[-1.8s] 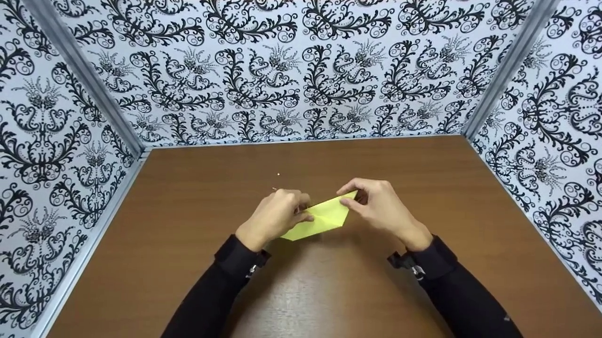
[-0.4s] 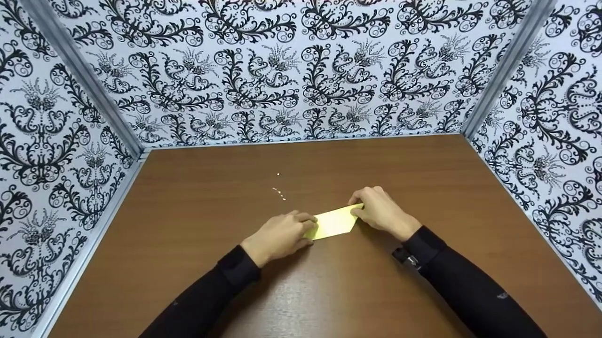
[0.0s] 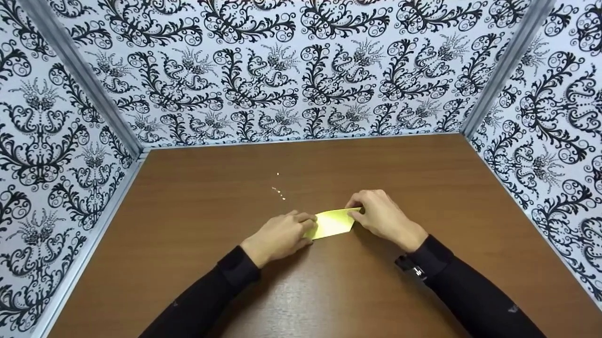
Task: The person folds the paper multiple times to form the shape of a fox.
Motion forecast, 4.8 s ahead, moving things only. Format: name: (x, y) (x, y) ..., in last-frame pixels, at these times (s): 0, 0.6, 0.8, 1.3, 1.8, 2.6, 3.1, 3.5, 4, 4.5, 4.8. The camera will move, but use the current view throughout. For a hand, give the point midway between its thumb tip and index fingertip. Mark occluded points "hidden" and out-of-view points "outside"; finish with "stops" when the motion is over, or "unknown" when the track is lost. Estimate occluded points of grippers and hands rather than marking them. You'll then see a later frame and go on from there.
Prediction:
right hand: (348, 214) (342, 234) (339, 240) (336, 246) (337, 248) (335, 249) (335, 251) (331, 245) (332, 221) (327, 219) (327, 219)

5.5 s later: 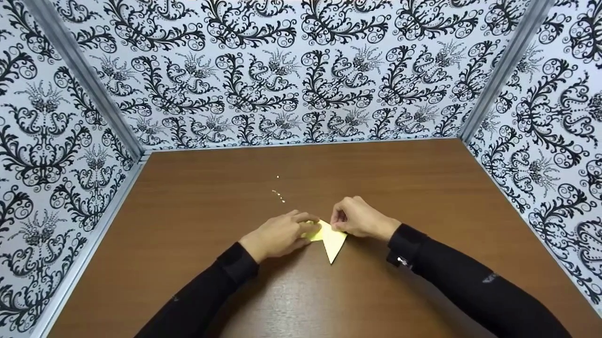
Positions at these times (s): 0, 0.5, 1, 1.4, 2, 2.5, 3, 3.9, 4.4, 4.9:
left hand: (317, 238) (318, 237) (317, 235) (316, 235) (293, 229) (290, 232) (292, 228) (294, 228) (306, 238) (313, 244)
right hand: (336, 229) (347, 236) (333, 232) (330, 235) stops

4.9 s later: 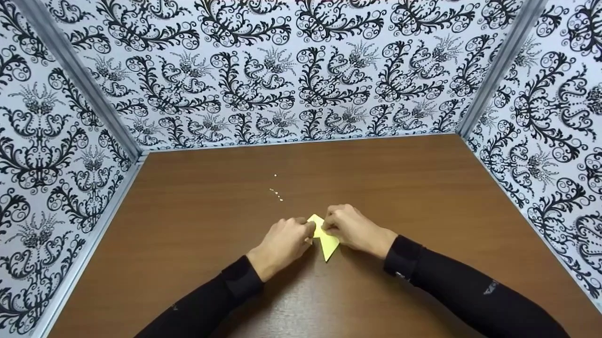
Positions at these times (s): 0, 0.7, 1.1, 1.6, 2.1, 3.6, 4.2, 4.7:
left hand: (311, 243) (314, 251) (313, 252) (315, 253) (316, 254) (309, 229) (306, 235) (298, 246)

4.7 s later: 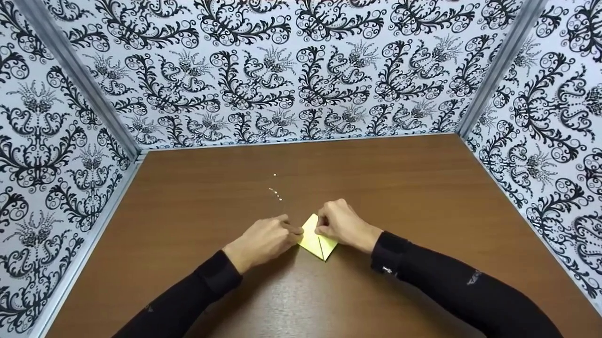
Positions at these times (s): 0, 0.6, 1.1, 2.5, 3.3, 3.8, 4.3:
left hand: (298, 245) (293, 252) (293, 253) (306, 250) (317, 257) stops
right hand: (319, 233) (319, 233) (320, 233) (319, 231) (314, 219) stops

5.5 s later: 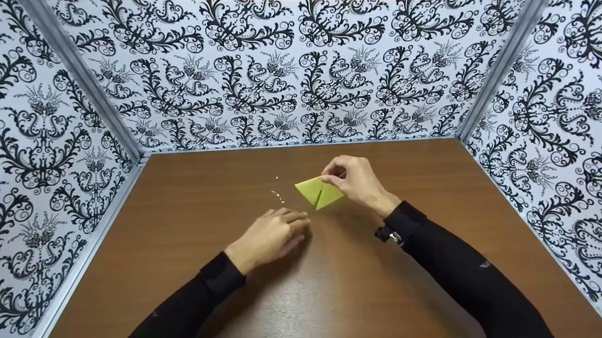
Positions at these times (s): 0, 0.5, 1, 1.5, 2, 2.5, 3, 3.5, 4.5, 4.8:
yellow origami paper: (319, 192) (310, 190) (311, 214) (312, 222) stops
left hand: (309, 232) (292, 217) (286, 215) (291, 220) (299, 228) (306, 240) (307, 247) stops
right hand: (324, 180) (320, 192) (318, 226) (318, 247) (318, 249) (322, 236) (327, 231) (323, 245) (337, 218) (339, 216)

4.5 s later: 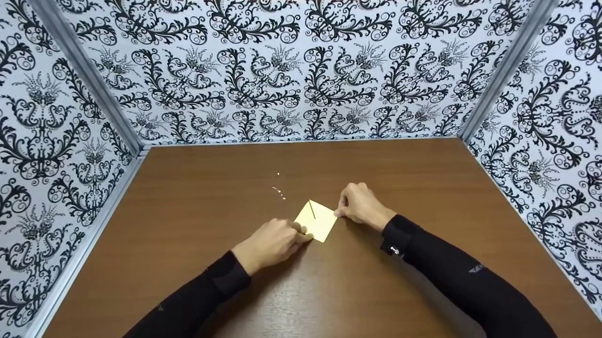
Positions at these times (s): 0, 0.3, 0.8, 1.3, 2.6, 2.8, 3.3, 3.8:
left hand: (307, 244) (307, 243) (307, 242) (309, 241) (316, 238) (310, 235) (294, 222) (284, 214)
right hand: (338, 216) (341, 213) (326, 226) (325, 231) stops

